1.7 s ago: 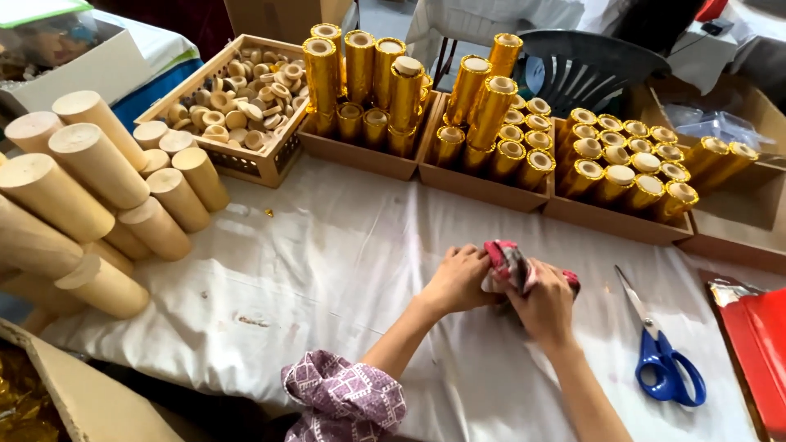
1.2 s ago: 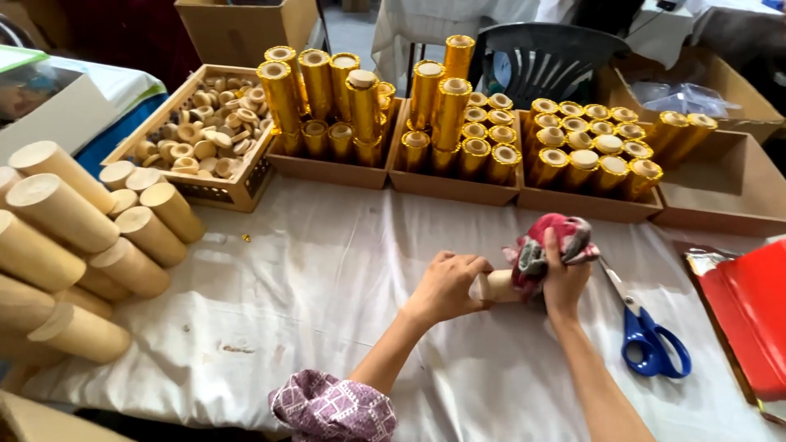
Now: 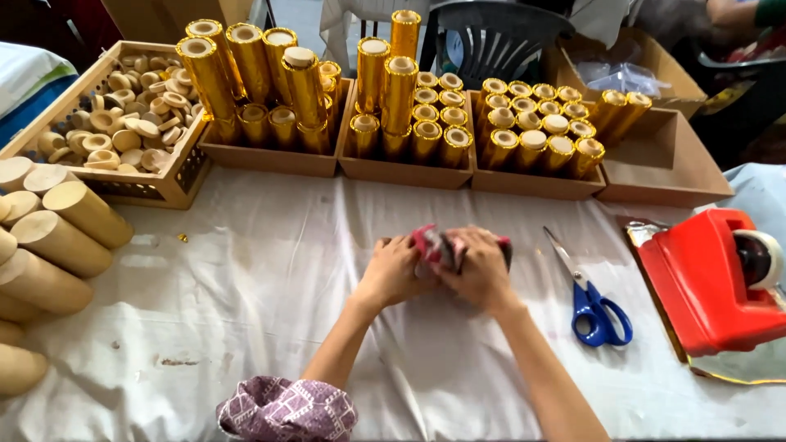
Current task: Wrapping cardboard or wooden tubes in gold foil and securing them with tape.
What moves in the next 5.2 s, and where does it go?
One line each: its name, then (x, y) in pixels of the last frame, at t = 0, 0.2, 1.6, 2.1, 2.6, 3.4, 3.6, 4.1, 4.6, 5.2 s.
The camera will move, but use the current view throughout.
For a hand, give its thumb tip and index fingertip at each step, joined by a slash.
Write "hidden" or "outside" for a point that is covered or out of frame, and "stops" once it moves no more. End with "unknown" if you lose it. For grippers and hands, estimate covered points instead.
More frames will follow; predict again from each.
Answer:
red and grey cloth rag: (442, 248) (469, 239) (501, 236) (475, 246) (517, 241) (538, 232) (544, 233) (449, 266) (470, 255) (478, 252)
plain wooden tube: (451, 263) (450, 261) (465, 272) (461, 274) (469, 275) (455, 263) (463, 273) (430, 280) (448, 286) (456, 282)
left hand: (434, 281)/(429, 256) (433, 279)/(429, 254) (453, 293)/(437, 271) (448, 291)/(436, 267) (458, 295)/(440, 261) (439, 306)/(427, 219) (435, 301)/(424, 219) (434, 299)/(424, 223) (446, 309)/(433, 232) (449, 302)/(431, 240)
right hand: (435, 266)/(445, 236) (454, 246)/(471, 232) (485, 227)/(494, 238) (462, 253)/(476, 251) (518, 224)/(522, 227) (558, 215)/(538, 214) (565, 216)/(548, 210) (439, 276)/(456, 250) (454, 256)/(471, 260) (460, 251)/(474, 255)

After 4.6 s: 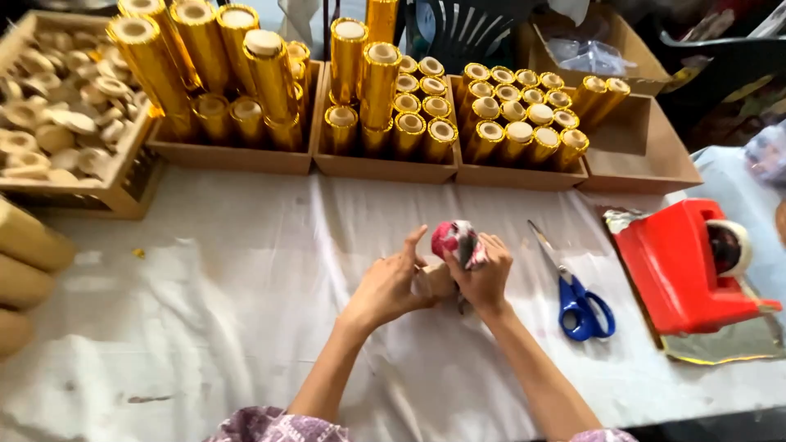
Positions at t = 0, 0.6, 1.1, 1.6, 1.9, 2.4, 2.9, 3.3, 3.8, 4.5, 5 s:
red and grey cloth rag: (459, 247) (467, 243) (438, 255) (506, 230) (512, 229) (549, 215) (447, 244) (506, 229) (486, 229) (499, 230) (502, 227)
plain wooden tube: (438, 281) (446, 275) (454, 274) (461, 272) (433, 256) (446, 277) (439, 270) (458, 266) (459, 265) (455, 263) (457, 276)
left hand: (438, 305)/(421, 225) (441, 297)/(418, 233) (440, 290)/(414, 224) (454, 294)/(441, 249) (450, 270)/(414, 219) (424, 259)/(402, 209) (416, 236)/(396, 210) (443, 291)/(434, 225) (446, 284)/(433, 236) (467, 286)/(446, 229) (455, 262)/(472, 283)
right hand: (443, 249)/(461, 252) (448, 243)/(462, 246) (422, 272)/(448, 251) (499, 215)/(498, 223) (520, 210)/(514, 219) (574, 214)/(566, 206) (426, 262)/(453, 247) (489, 226)/(490, 227) (469, 232)/(472, 229) (535, 213)/(487, 201) (517, 223)/(471, 208)

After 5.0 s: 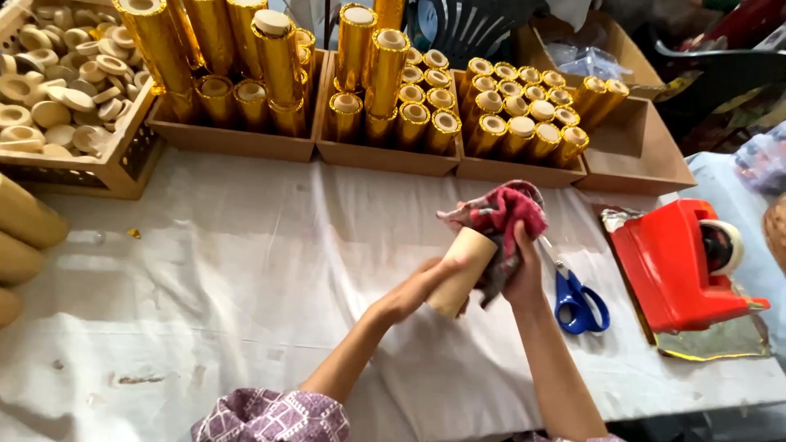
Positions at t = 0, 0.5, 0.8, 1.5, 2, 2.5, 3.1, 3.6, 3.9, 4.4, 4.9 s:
red and grey cloth rag: (506, 223) (501, 230) (503, 228) (468, 233) (485, 225) (508, 227) (537, 224) (446, 236) (484, 222) (443, 239) (500, 217)
plain wooden tube: (461, 271) (462, 288) (469, 275) (442, 264) (460, 261) (469, 252) (459, 254) (456, 256) (455, 257) (435, 269) (466, 263)
left hand: (460, 257)/(475, 279) (475, 263)/(482, 283) (492, 307)/(458, 279) (452, 280)/(423, 211) (456, 283)/(435, 228) (479, 271)/(441, 223) (443, 278)/(443, 238) (448, 278)/(421, 213) (448, 282)/(435, 221) (449, 279)/(435, 220) (462, 289)/(448, 222)
right hand: (521, 219)/(475, 205) (477, 235)/(474, 232) (478, 228)/(481, 227) (454, 244)/(475, 224) (468, 229)/(481, 235) (505, 215)/(512, 217) (559, 211)/(559, 202) (440, 255)/(456, 229) (467, 217)/(468, 222) (442, 244)/(461, 224) (481, 208)/(482, 213)

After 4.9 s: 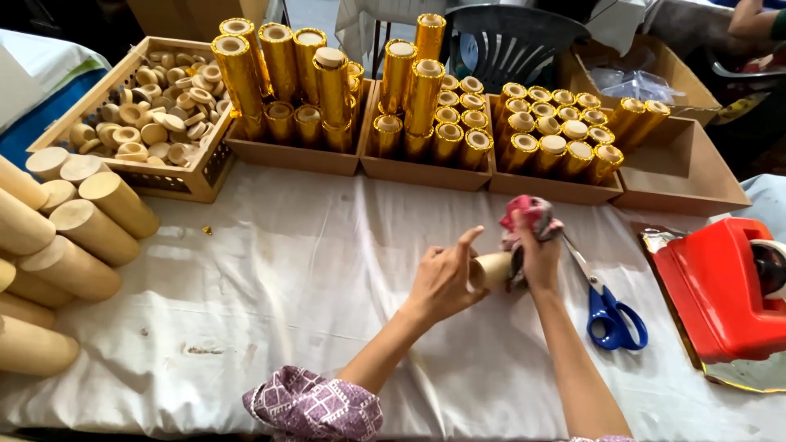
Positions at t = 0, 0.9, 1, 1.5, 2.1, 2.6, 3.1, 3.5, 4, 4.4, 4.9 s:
red and grey cloth rag: (528, 227) (567, 236) (581, 232) (483, 238) (557, 232) (537, 234) (537, 233) (520, 229) (541, 234) (463, 267) (498, 244)
plain wooden tube: (494, 270) (492, 256) (491, 256) (470, 262) (507, 269) (487, 258) (500, 269) (477, 252) (483, 253) (478, 261) (473, 271)
left hand: (489, 295)/(476, 228) (465, 276)/(474, 238) (463, 276)/(463, 226) (470, 276)/(451, 228) (493, 289)/(490, 254) (495, 282)/(475, 240) (490, 301)/(489, 244) (482, 275)/(471, 238) (479, 273)/(474, 244) (473, 285)/(463, 259) (458, 292)/(460, 252)
right hand: (509, 218)/(511, 223) (599, 220)/(561, 215) (605, 222)/(588, 217) (476, 252)/(491, 236) (556, 214)/(554, 218) (572, 226)/(536, 209) (516, 240)/(516, 229) (505, 245)/(507, 232) (506, 236)/(521, 227) (480, 267)/(476, 243) (488, 257)/(499, 249)

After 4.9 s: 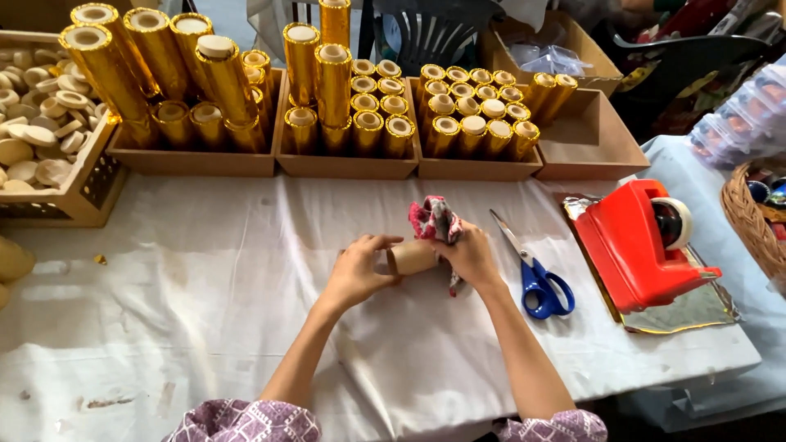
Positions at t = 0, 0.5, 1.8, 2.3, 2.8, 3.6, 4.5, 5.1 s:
red and grey cloth rag: (436, 226) (413, 243) (425, 240) (428, 239) (436, 232) (431, 224) (566, 224) (539, 242)
plain wooden tube: (414, 257) (400, 261) (461, 275) (464, 275) (452, 270) (434, 267) (427, 271) (379, 319)
left hand: (400, 280)/(399, 239) (403, 278)/(380, 219) unknown
right hand: (428, 240)/(438, 231) (402, 267)/(421, 235) (413, 259)/(422, 232) (414, 258)/(427, 232) (418, 243)/(432, 230) (414, 232)/(431, 229) (483, 213)/(536, 184) (399, 257)/(414, 221)

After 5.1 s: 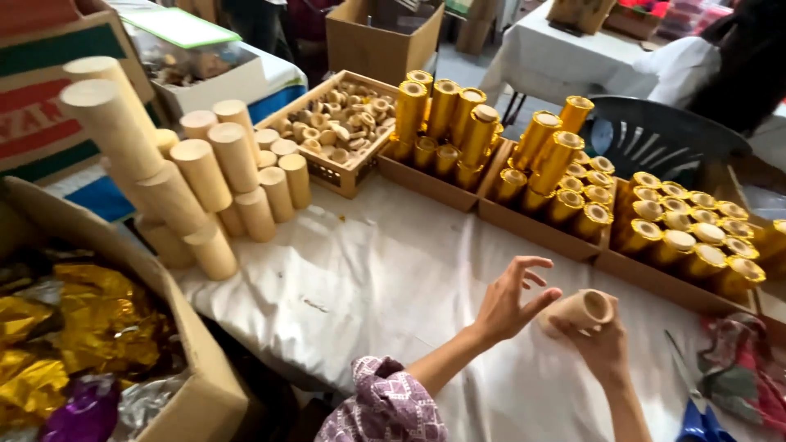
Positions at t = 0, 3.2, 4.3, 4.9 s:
piece of gold foil: hidden (190, 258) (590, 269) (588, 240)
left hand: (562, 300)/(547, 263) (177, 263)/(153, 259) (588, 264)/(593, 240) (586, 236)/(576, 194)

